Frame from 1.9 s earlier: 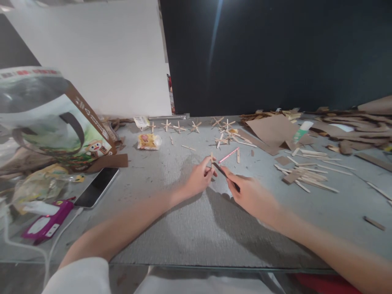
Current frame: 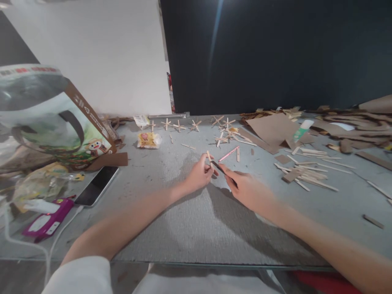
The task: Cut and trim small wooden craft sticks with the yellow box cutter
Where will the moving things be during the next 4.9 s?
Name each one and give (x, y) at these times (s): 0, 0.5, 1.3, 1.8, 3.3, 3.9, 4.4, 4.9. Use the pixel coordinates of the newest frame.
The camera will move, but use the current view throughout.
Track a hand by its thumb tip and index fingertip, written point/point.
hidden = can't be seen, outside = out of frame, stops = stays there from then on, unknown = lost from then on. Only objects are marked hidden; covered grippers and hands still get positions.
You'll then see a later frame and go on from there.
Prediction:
left hand: (215, 169)/(213, 161) (213, 166)/(210, 155) (205, 154)/(217, 160) (205, 154)/(218, 156) (201, 148)/(218, 157) (219, 168)/(211, 147) (215, 165)/(214, 151) (212, 166)/(214, 153)
right hand: (229, 179)/(218, 166) (230, 176)/(220, 162) (222, 176)/(218, 167) (224, 172)/(224, 172) (223, 169)/(221, 175) (222, 171)/(219, 171) (221, 174)/(225, 181) (222, 175)/(218, 179)

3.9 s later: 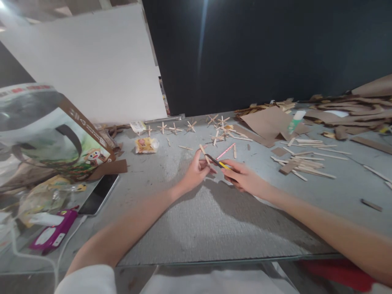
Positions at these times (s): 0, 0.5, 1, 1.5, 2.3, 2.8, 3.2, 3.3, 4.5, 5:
left hand: (216, 167)/(207, 147) (212, 165)/(210, 151) (209, 165)/(210, 153) (209, 168)/(211, 155) (209, 171)/(211, 155) (214, 170)/(206, 151) (207, 168)/(210, 152) (208, 169)/(210, 152) (211, 171)/(210, 155) (209, 170)/(212, 155)
right hand: (219, 170)/(217, 170) (218, 173)/(222, 180) (219, 174)/(217, 178) (219, 173)/(218, 179) (219, 174)/(222, 182) (217, 175)/(224, 181) (217, 176)/(221, 183) (217, 176)/(220, 183) (215, 176)/(219, 184) (218, 177)/(218, 184)

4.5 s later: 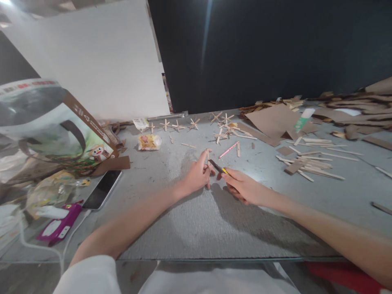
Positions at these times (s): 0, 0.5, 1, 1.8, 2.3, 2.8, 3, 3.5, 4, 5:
left hand: (213, 168)/(213, 153) (212, 168)/(215, 152) (213, 169)/(215, 153) (211, 167)/(212, 152) (211, 167)/(212, 153) (212, 167)/(211, 151) (212, 165)/(209, 148) (210, 161)/(207, 147) (205, 161)/(206, 151) (208, 158)/(208, 152)
right hand: (218, 174)/(221, 182) (221, 175)/(220, 182) (223, 173)/(222, 181) (219, 170)/(221, 178) (218, 169)/(220, 176) (216, 170)/(220, 176) (217, 169)/(220, 176) (218, 173)/(219, 166) (220, 170)/(218, 166) (223, 172)/(211, 158)

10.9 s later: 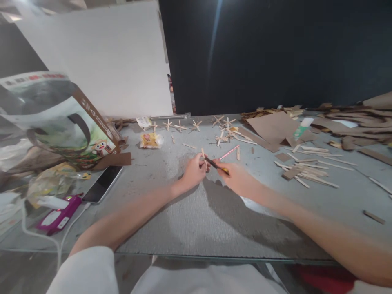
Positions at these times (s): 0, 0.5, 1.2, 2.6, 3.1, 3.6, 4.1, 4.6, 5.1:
left hand: (208, 164)/(208, 160) (208, 164)/(207, 161) (208, 165)/(207, 162) (209, 167)/(211, 164) (209, 166)/(210, 162) (208, 164)/(206, 159) (207, 163)/(203, 147) (207, 165)/(206, 150) (209, 159)/(203, 147)

